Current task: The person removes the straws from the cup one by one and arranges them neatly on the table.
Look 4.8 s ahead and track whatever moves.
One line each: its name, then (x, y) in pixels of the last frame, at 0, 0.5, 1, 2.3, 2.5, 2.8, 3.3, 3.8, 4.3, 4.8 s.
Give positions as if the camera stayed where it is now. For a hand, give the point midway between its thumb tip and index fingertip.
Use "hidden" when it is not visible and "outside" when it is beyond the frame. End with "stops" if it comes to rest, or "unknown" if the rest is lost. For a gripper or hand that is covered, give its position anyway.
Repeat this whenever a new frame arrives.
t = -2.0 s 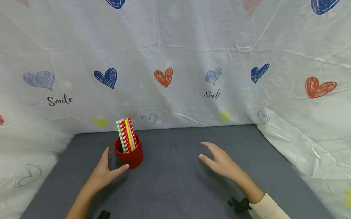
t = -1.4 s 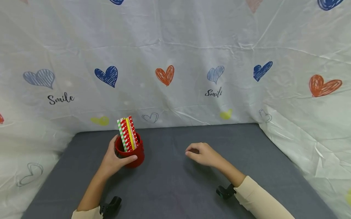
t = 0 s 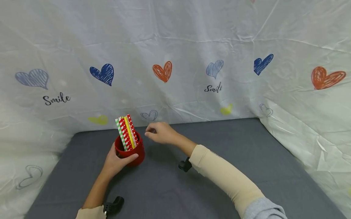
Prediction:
red straw with white hearts: (133, 131) (133, 131) (132, 130) (125, 132) (125, 132) (127, 132) (131, 126) (133, 121) (139, 117) (146, 120)
right hand: (144, 135) (135, 133) (132, 135) (128, 143) (128, 142) (128, 138) (128, 128) (130, 122) (135, 117) (142, 120)

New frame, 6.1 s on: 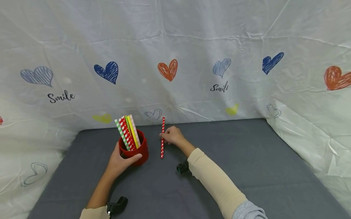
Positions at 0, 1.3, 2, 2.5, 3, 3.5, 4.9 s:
right hand: (161, 138) (165, 140) (165, 142) (165, 142) (164, 136) (148, 133) (124, 146)

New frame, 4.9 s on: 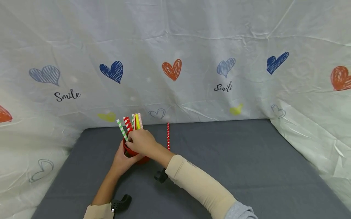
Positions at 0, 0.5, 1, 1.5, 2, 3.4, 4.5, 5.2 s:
green and white striped straw: (124, 134) (124, 134) (124, 134) (124, 133) (124, 134) (137, 122) (150, 125) (160, 133)
right hand: (128, 144) (129, 147) (129, 147) (128, 144) (128, 145) (134, 126) (147, 126) (157, 133)

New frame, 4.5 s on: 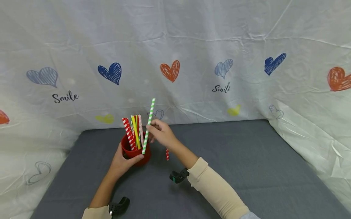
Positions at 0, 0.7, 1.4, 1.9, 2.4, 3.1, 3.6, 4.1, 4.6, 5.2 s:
green and white striped straw: (149, 127) (158, 134) (165, 137) (169, 138) (171, 139) (171, 141) (174, 141) (173, 142) (172, 141) (171, 140)
right hand: (145, 128) (156, 134) (163, 138) (167, 139) (170, 141) (172, 143) (174, 143) (174, 141) stops

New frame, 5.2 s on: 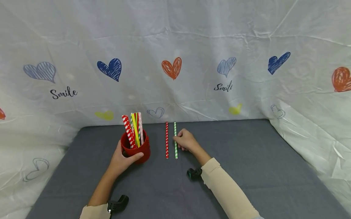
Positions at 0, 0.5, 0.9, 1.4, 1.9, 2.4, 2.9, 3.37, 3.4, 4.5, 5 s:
red straw with small white dots: (130, 131) (130, 131) (130, 131) (130, 131) (130, 131) (124, 131) (122, 134) (122, 136) (122, 136) (133, 124) (140, 119)
right hand: (175, 138) (165, 133) (153, 132) (140, 130) (128, 133) (125, 141) (127, 144) (131, 147) (131, 147) (131, 124) (137, 116)

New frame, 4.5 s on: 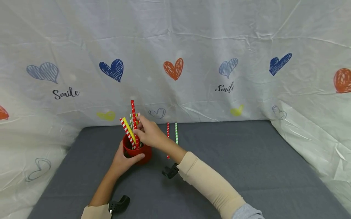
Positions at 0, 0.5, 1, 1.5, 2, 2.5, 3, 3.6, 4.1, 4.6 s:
red straw with small white dots: (135, 124) (141, 119) (149, 118) (155, 114) (161, 115) (170, 118) (178, 121) (184, 129) (185, 135) (186, 138)
right hand: (133, 125) (139, 117) (147, 115) (152, 111) (158, 112) (168, 114) (176, 117) (182, 122) (183, 129) (184, 132)

